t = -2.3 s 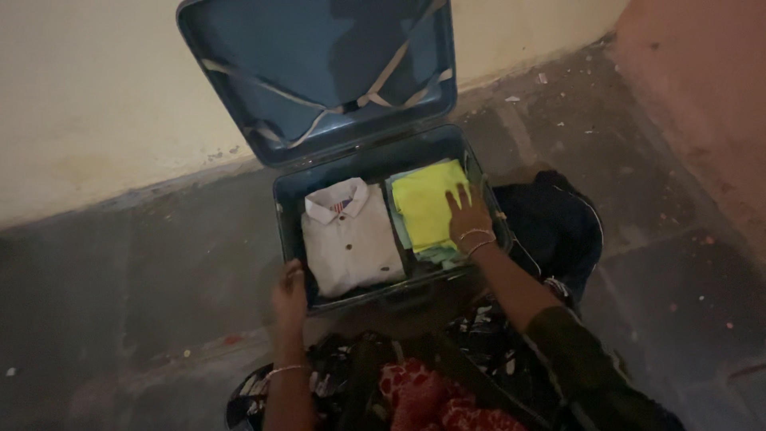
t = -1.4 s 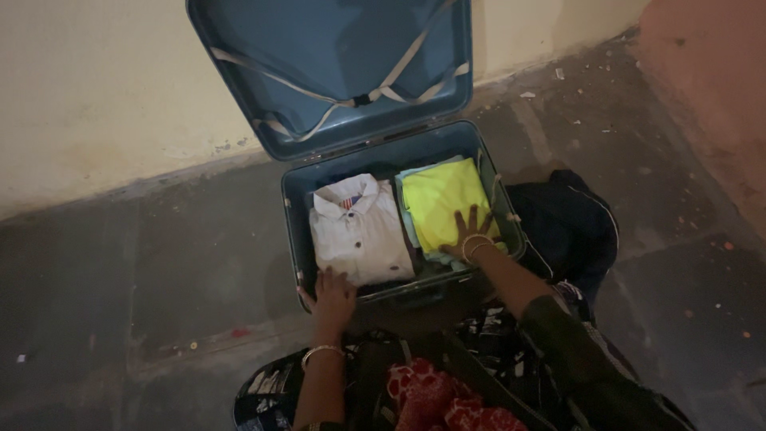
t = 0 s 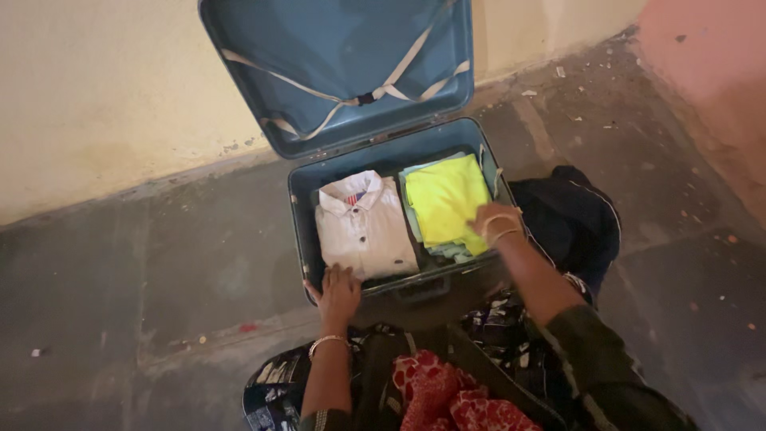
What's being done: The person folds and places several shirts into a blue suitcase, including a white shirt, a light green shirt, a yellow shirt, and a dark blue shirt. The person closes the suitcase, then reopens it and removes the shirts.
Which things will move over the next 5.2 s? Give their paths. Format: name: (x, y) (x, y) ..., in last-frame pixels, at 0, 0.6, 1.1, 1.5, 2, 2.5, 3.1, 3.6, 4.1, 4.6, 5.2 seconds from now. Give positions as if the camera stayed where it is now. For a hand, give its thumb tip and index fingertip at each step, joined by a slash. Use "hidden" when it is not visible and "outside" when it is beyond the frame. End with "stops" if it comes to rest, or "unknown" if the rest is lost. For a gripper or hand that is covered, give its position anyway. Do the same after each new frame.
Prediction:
dark navy garment with white piping: (571, 225) (566, 217) (558, 152) (457, 166) (388, 231) (408, 234) (382, 233) (399, 229) (390, 233) (380, 228) (382, 231)
left hand: (354, 281)/(349, 269) (353, 281)/(349, 270) (354, 281)/(349, 270) (357, 279)/(344, 260) (454, 301)/(421, 270) (406, 283)/(401, 266) (319, 227)/(319, 225) (403, 271)/(403, 251) (465, 296)/(433, 264) (420, 251)/(397, 239) (409, 259)/(401, 239)
right hand: (468, 220)/(482, 219) (580, 235)/(593, 231) (581, 109)/(577, 96) (522, 116)/(526, 90) (445, 208)/(440, 197) (448, 207)/(456, 181) (457, 245)/(432, 233) (447, 233)/(443, 180) (446, 230)/(436, 178) (430, 247)/(430, 201) (435, 251)/(435, 228)

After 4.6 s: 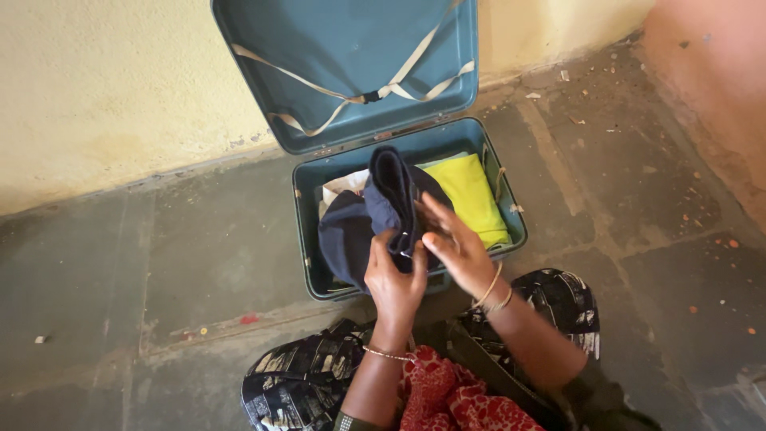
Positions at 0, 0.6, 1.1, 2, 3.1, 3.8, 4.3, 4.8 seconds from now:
dark navy garment with white piping: (377, 218) (380, 221) (380, 216) (395, 199) (384, 253) (369, 227) (369, 225) (390, 203)
left hand: (417, 242)/(394, 230) (406, 250)/(398, 230) (414, 260)/(417, 233) (343, 184)/(327, 163) (367, 319)/(363, 306) (350, 282)/(337, 237) (339, 257)/(341, 237) (309, 240)/(299, 220)
right hand: (426, 238)/(428, 193) (432, 242)/(432, 220) (440, 241)/(445, 211) (453, 151)/(444, 126) (463, 286)/(457, 281) (417, 257)/(406, 217) (385, 267)/(354, 260) (416, 212)/(389, 177)

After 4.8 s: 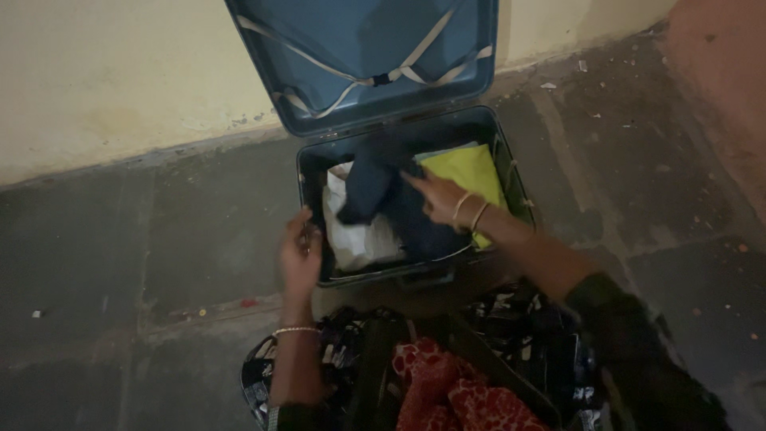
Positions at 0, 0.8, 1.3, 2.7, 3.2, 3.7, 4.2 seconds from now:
dark navy garment with white piping: (401, 198) (449, 193) (454, 196) (456, 202) stops
left hand: (316, 231)/(307, 211) (304, 257)/(294, 239) (310, 257)/(302, 240) (336, 260)/(313, 242) (342, 263)/(321, 245) stops
right hand: (427, 208)/(401, 171) (491, 195)/(481, 159) (470, 209)/(469, 194) (424, 211)/(428, 180) (423, 213)/(429, 184) (449, 253)/(454, 198) (450, 261)/(453, 203)

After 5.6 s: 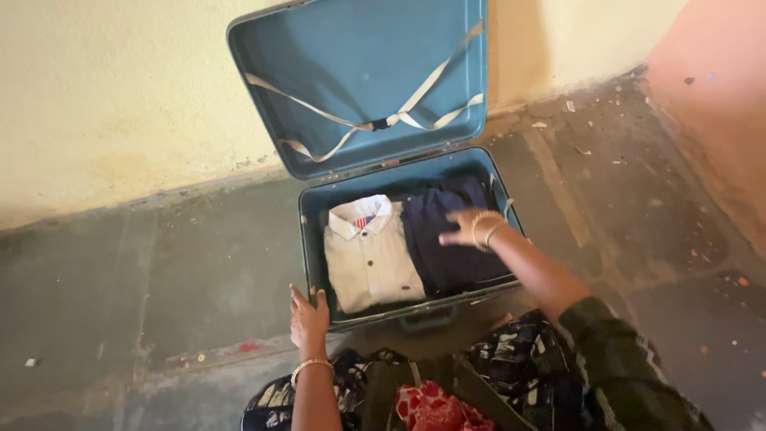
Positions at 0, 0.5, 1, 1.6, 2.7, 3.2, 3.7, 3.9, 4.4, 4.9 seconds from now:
blue hard-shell suitcase: (391, 163) (391, 163) (390, 155) (397, 159) (416, 237) stops
left hand: (323, 291)/(289, 285) (320, 282)/(303, 284) (314, 279)/(314, 285) (300, 273)/(305, 278) (304, 296)/(299, 310) (309, 291)/(299, 298) (308, 291)/(299, 297) (308, 291)/(298, 297) (298, 291)/(299, 302) (294, 291)/(300, 307)
right hand: (442, 243)/(451, 215) (438, 45)/outside (409, 17)/outside (436, 57)/(449, 48) (481, 308)/(471, 253) (524, 238)/(529, 238) (519, 241)/(529, 242) (518, 242)/(527, 245) (526, 236)/(533, 248) (541, 230)/(545, 262)

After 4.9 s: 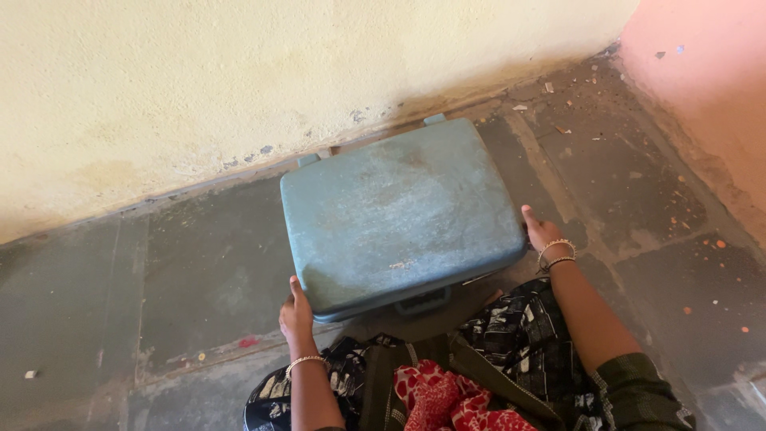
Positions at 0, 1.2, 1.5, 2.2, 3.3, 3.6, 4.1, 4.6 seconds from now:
left hand: (293, 278)/(300, 294) (287, 284)/(303, 315) (286, 285)/(304, 316) (286, 285)/(305, 314) (291, 287)/(301, 305) (289, 285)/(301, 302) (289, 285)/(293, 300) (282, 283)/(290, 297)
right hand: (524, 205)/(530, 235) (531, 217)/(532, 246) (527, 227)/(526, 243) (530, 231)/(526, 236) (527, 230)/(529, 233) (525, 223)/(525, 232) (525, 219)/(529, 232) (529, 217)/(523, 228)

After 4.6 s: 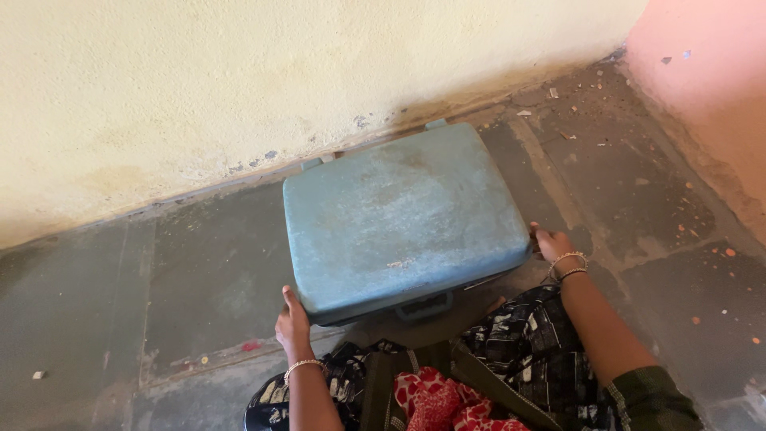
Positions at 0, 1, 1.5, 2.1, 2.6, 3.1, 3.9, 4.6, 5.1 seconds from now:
right hand: (534, 224)/(528, 235) (531, 227)/(526, 230) (529, 223)/(533, 241) (528, 221)/(533, 246) (531, 219)/(537, 249) (528, 220)/(534, 243) (528, 222)/(535, 247) (528, 221)/(534, 251) (527, 220)/(533, 241)

